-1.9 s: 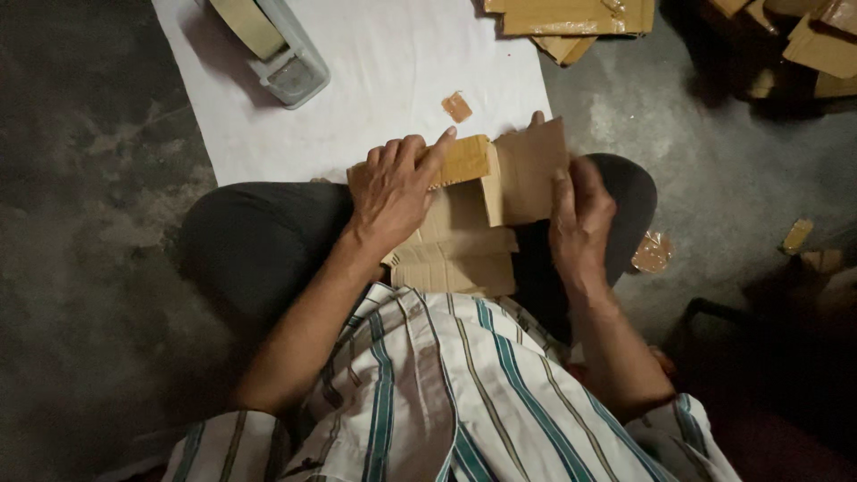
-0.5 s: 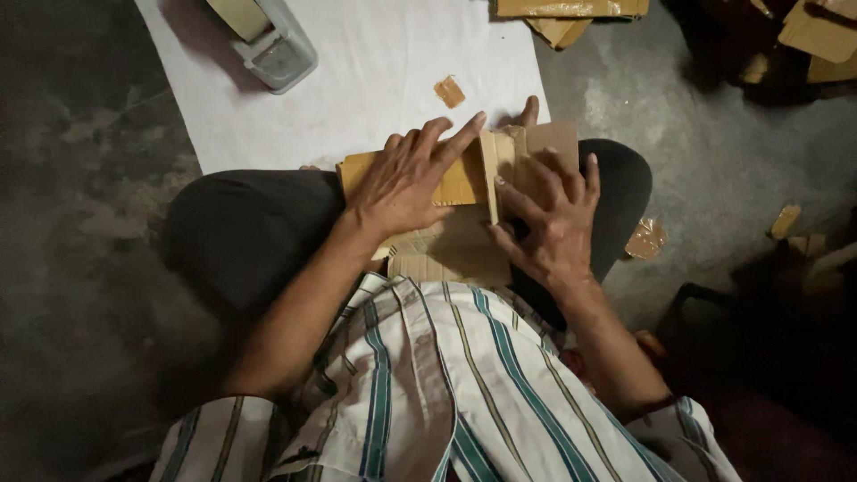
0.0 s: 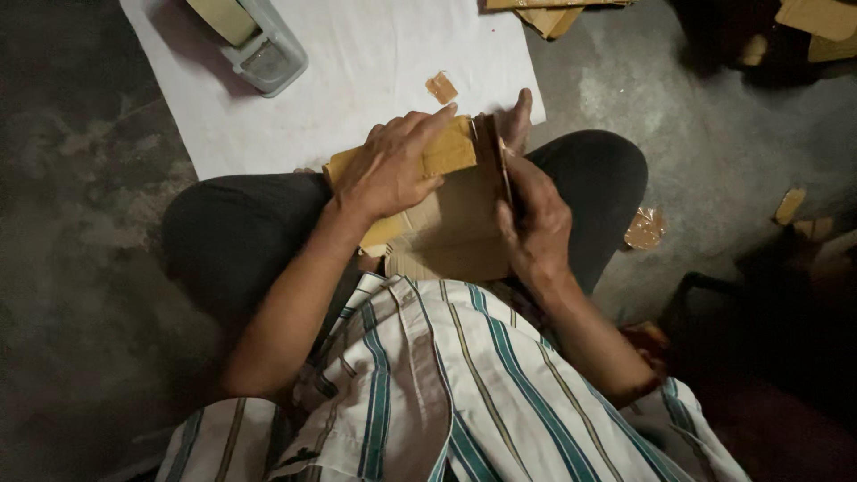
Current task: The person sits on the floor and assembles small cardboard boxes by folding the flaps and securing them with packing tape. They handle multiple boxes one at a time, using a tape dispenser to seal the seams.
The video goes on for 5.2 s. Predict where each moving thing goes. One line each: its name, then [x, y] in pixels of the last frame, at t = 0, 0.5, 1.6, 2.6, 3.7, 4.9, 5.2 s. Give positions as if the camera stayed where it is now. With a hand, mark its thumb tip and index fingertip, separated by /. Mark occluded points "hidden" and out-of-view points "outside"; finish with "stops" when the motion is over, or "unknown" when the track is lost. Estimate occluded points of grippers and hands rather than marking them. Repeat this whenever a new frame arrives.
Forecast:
small yellow-brown cardboard box: [435, 198] [432, 191] [437, 172] [428, 180] [418, 178] [425, 175] [425, 180]
left hand: [442, 183]/[451, 101] [435, 159]/[441, 100] [418, 149]/[415, 73] [419, 135]/[411, 79] [421, 149]/[397, 85] [397, 132]/[408, 91] [417, 138]/[416, 88]
right hand: [497, 200]/[509, 150] [506, 183]/[508, 157] [537, 116]/[512, 107] [491, 158]/[487, 102] [493, 149]/[481, 112] [499, 167]/[477, 137] [473, 174]/[466, 165]

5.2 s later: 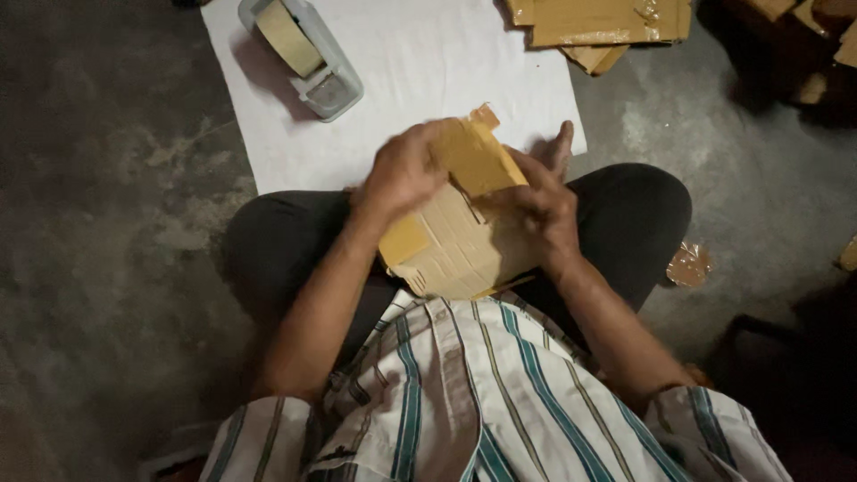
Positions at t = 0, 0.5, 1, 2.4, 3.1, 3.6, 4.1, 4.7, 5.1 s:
small yellow-brown cardboard box: [455, 204] [443, 206] [434, 202] [443, 179] [476, 207] [462, 219] [468, 193] [460, 195] [457, 196]
left hand: [449, 164]/[451, 116] [479, 245]/[460, 114] [462, 216]/[461, 105] [457, 177]/[408, 93] [467, 184]/[412, 118] [473, 212]/[423, 145] [466, 179]/[424, 128] [442, 143]/[432, 120] [450, 153]/[434, 131]
right hand: [503, 200]/[495, 192] [513, 189]/[502, 147] [508, 190]/[507, 140] [491, 204]/[487, 175] [552, 196]/[520, 137] [511, 230]/[508, 158] [498, 229]/[503, 171] [455, 222]/[480, 156] [468, 229]/[499, 150]

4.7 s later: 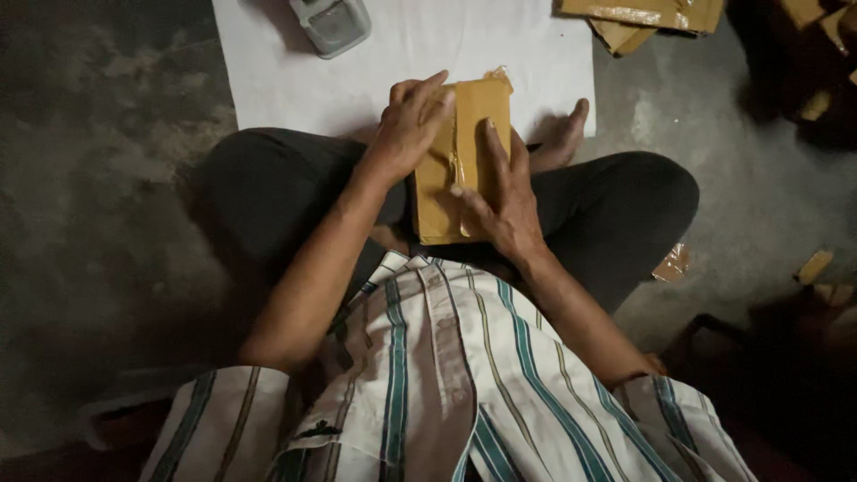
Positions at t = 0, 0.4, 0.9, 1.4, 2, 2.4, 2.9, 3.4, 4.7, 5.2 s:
small yellow-brown cardboard box: [463, 161] [459, 162] [457, 162] [458, 163] [466, 152] [457, 127] [445, 117] [448, 124] [462, 145] [471, 144]
left hand: [452, 99]/[442, 71] [457, 113]/[441, 85] [452, 113]/[434, 87] [474, 120]/[407, 59] [443, 108]/[406, 100] [406, 79]/[392, 55] [388, 82]/[386, 69] [390, 97]/[384, 69] [430, 206]/[436, 99] [422, 114]/[387, 65]
right hand: [455, 190]/[492, 121] [468, 199]/[514, 118] [461, 188]/[507, 121] [454, 190]/[511, 122] [488, 189]/[502, 119] [570, 107]/[561, 83] [500, 149]/[529, 94] [510, 147]/[547, 87] [520, 124]/[542, 98] [524, 120]/[553, 89]

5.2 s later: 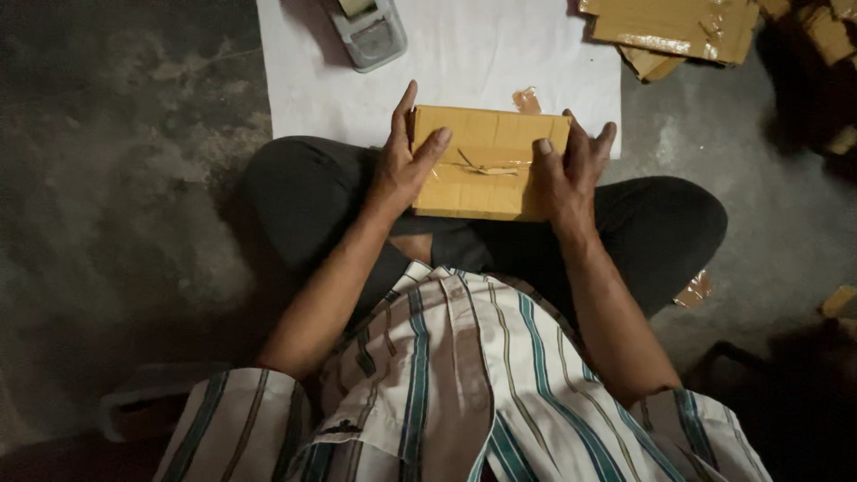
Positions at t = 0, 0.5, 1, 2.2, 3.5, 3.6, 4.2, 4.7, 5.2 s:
small yellow-brown cardboard box: [489, 163] [485, 158] [483, 160] [460, 69] [462, 64] [464, 60] [444, 67] [429, 74] [424, 80]
thin torn strip of taped cardboard: hidden [465, 166] hidden [813, 265] stops
left hand: [444, 134]/[411, 85] [452, 140]/[422, 87] [448, 140]/[420, 87] [463, 105]/[416, 60] [462, 119]/[425, 39] [459, 126]/[440, 42] [438, 124]/[404, 31] [452, 142]/[416, 27] [449, 139]/[437, 24]
right hand: [541, 143]/[570, 114] [465, 183]/[462, 162] [733, 209]/[735, 213] [479, 82]/[513, 45] [466, 88]/[501, 44] [469, 85]/[492, 52] [484, 94]/[503, 64] [471, 75]/[503, 26] [476, 72]/[496, 52]

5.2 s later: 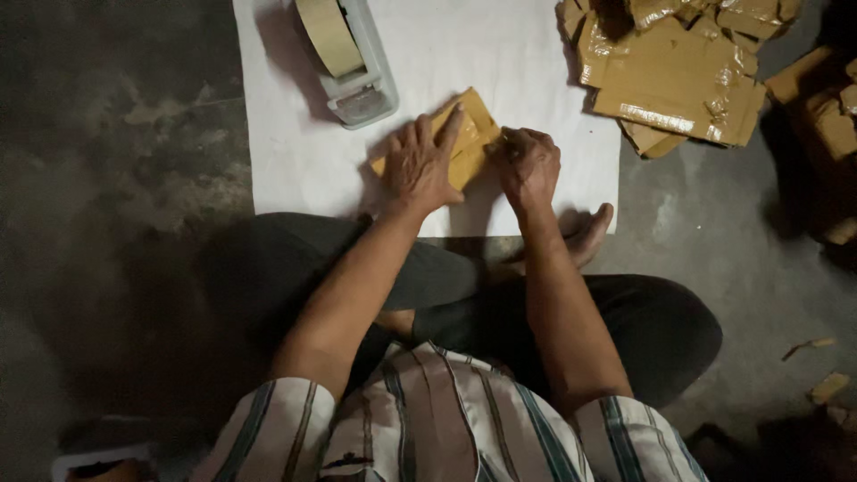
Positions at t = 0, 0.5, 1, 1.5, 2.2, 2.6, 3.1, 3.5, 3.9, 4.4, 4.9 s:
small yellow-brown cardboard box: [439, 150] [456, 152] [454, 142] [458, 145] [462, 145] [467, 153] stops
left hand: [458, 202]/[455, 104] [460, 192]/[457, 98] [405, 141]/[398, 135] [390, 151]/[395, 142] [399, 142]/[388, 131] [411, 154]/[400, 142] [426, 163]/[408, 147] [429, 162]/[421, 143] [411, 149]/[415, 140] [418, 137]/[410, 112] [464, 206]/[441, 117]
right hand: [487, 147]/[506, 130] [503, 138]/[516, 138] [500, 134]/[520, 123] [507, 133]/[523, 120] [517, 130]/[526, 117] [519, 131]/[523, 117] [522, 130]/[527, 118] [524, 131]/[528, 117] [525, 132]/[532, 118] [527, 135]/[535, 117] [533, 128]/[533, 120]

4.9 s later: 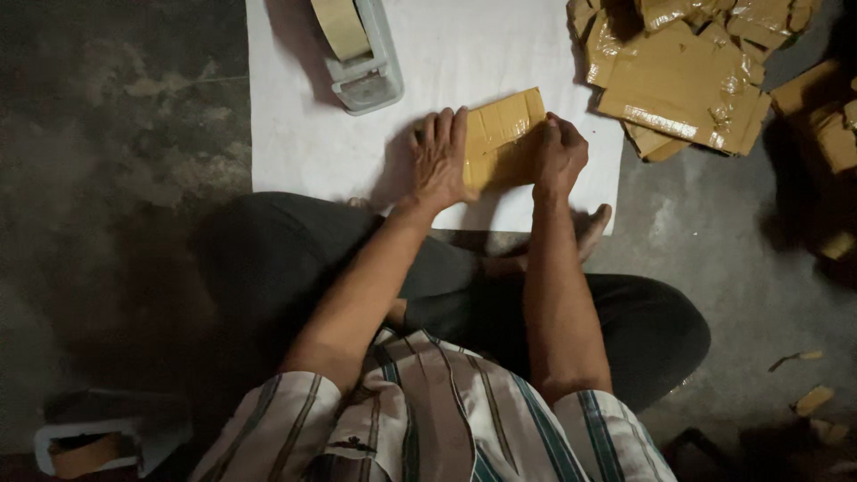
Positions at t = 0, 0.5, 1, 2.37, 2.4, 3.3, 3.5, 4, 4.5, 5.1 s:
small yellow-brown cardboard box: [489, 145] [485, 137] [463, 149] [460, 145] [460, 144] [466, 135] [462, 138] [466, 142] stops
left hand: [475, 198]/[459, 105] [479, 196]/[456, 96] [478, 201]/[475, 92] [476, 197]/[512, 90] [476, 196]/[514, 89] [455, 146]/[395, 92] [419, 142]/[402, 126] [417, 132]/[422, 143] [438, 147]/[419, 130] [425, 139]/[423, 133]
right hand: [551, 124]/[551, 115] [545, 139]/[551, 132] [527, 135]/[525, 130] [524, 134]/[534, 123] [525, 135]/[536, 122] [518, 128]/[531, 113] [516, 128]/[531, 110] [524, 126]/[522, 127] [537, 122]/[528, 121] [528, 134]/[534, 126]

